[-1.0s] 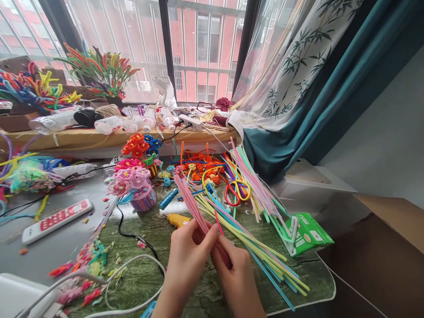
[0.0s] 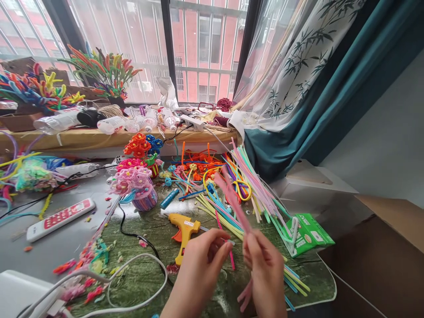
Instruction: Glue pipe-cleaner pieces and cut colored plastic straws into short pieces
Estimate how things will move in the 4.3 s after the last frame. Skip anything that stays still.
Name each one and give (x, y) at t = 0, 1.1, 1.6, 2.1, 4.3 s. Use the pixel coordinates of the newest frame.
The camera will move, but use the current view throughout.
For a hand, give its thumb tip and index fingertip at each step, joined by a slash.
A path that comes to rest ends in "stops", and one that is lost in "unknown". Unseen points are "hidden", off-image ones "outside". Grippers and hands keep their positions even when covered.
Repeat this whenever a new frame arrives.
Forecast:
bunch of pink pipe cleaners: (244, 225) (277, 233) (266, 225) (268, 226) (241, 171)
right hand: (247, 235)/(246, 256) (279, 254)/(273, 274) (271, 253)/(262, 269) (274, 241)/(266, 263) (249, 177)/(250, 199)

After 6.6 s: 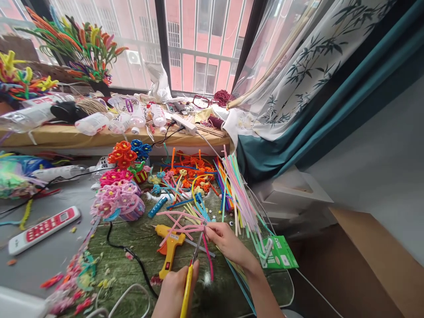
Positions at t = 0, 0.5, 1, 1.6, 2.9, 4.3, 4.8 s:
bunch of pink pipe cleaners: (205, 229) (211, 229) (216, 230) (218, 227) (196, 226) (189, 227) (191, 228)
yellow and red scissors: (193, 263) (183, 264) (155, 269) hidden (146, 274) hidden hidden
left hand: (198, 264)/(189, 294) (183, 269)/(194, 292) (155, 274)/(171, 271) unknown
right hand: (204, 228)/(212, 243) (205, 231)/(211, 240) (191, 230)/(189, 226) (197, 231)/(196, 231) (191, 223)/(189, 222) (198, 225)/(191, 224) (196, 216)/(192, 212)

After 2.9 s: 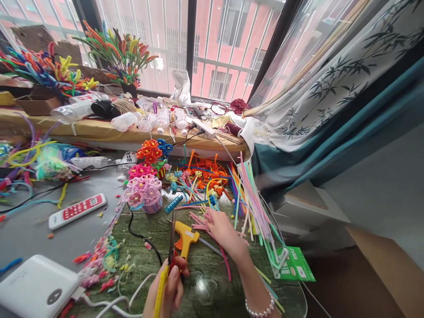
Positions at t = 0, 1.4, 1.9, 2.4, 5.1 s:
yellow and red scissors: (170, 261) hidden hidden (186, 263) (222, 262)
right hand: (207, 221)/(205, 220) (213, 225)/(206, 223) (212, 215)/(207, 211) (207, 230)/(204, 220) (216, 292)/(230, 252)

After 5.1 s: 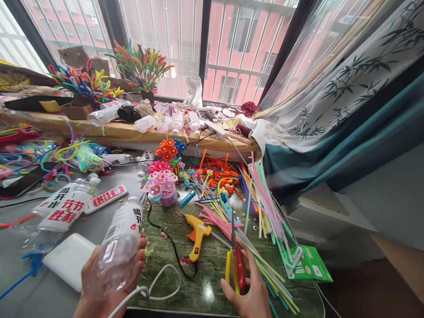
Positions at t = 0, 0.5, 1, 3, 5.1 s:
bunch of pink pipe cleaners: (222, 226) (222, 226) (222, 226) (222, 226) (214, 219)
clear plastic bottle with red and white label: hidden hidden (195, 206) (224, 156) (219, 164)

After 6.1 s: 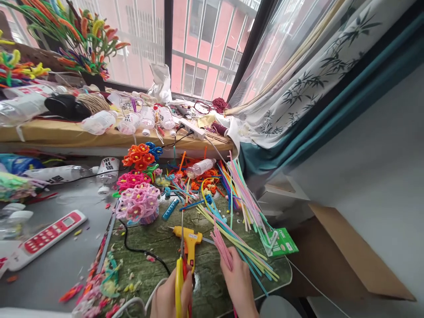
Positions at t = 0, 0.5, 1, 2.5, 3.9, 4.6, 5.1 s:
bunch of pink pipe cleaners: (223, 248) (217, 238) (226, 240) (232, 236) stops
yellow and red scissors: hidden (177, 265) (173, 256) (179, 255) (181, 257) (181, 254) (186, 226)
few pale pink pipe-cleaner pieces: hidden hidden hidden (237, 222) (257, 267) (245, 257) (206, 234)
right hand: (225, 256)/(223, 261) (224, 249)/(217, 240) (235, 232)/(231, 229) (245, 240)/(245, 244) (240, 246)/(238, 251) (235, 253)/(236, 264) (228, 249)/(219, 254)

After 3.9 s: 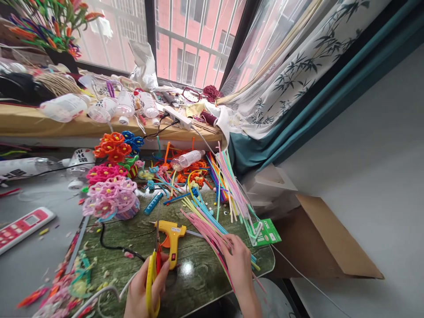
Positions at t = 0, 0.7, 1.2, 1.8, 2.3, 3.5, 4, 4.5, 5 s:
yellow and red scissors: (158, 254) (157, 253) (160, 223) (163, 214) (168, 217) (166, 218) (166, 218) (163, 215) (162, 211)
few pale pink pipe-cleaner pieces: (238, 259) (226, 250) (183, 230) (187, 227) (187, 229) (188, 229) (187, 229) (189, 231) (185, 220)
left hand: (170, 263)/(166, 262) (177, 261)/(171, 261) (191, 230)/(179, 234) (188, 223)/(177, 226) (191, 225)/(180, 226) (192, 228)/(181, 227) (191, 226)/(180, 227) (188, 220)/(178, 221) (187, 218)/(176, 218)
right hand: (222, 239)/(221, 244) (216, 247)/(218, 257) (206, 246)/(198, 249) (197, 247)/(188, 259) (198, 247)/(190, 258) (196, 251)/(189, 262) (196, 248)/(189, 263) (197, 247)/(191, 252) (198, 244)/(192, 248)

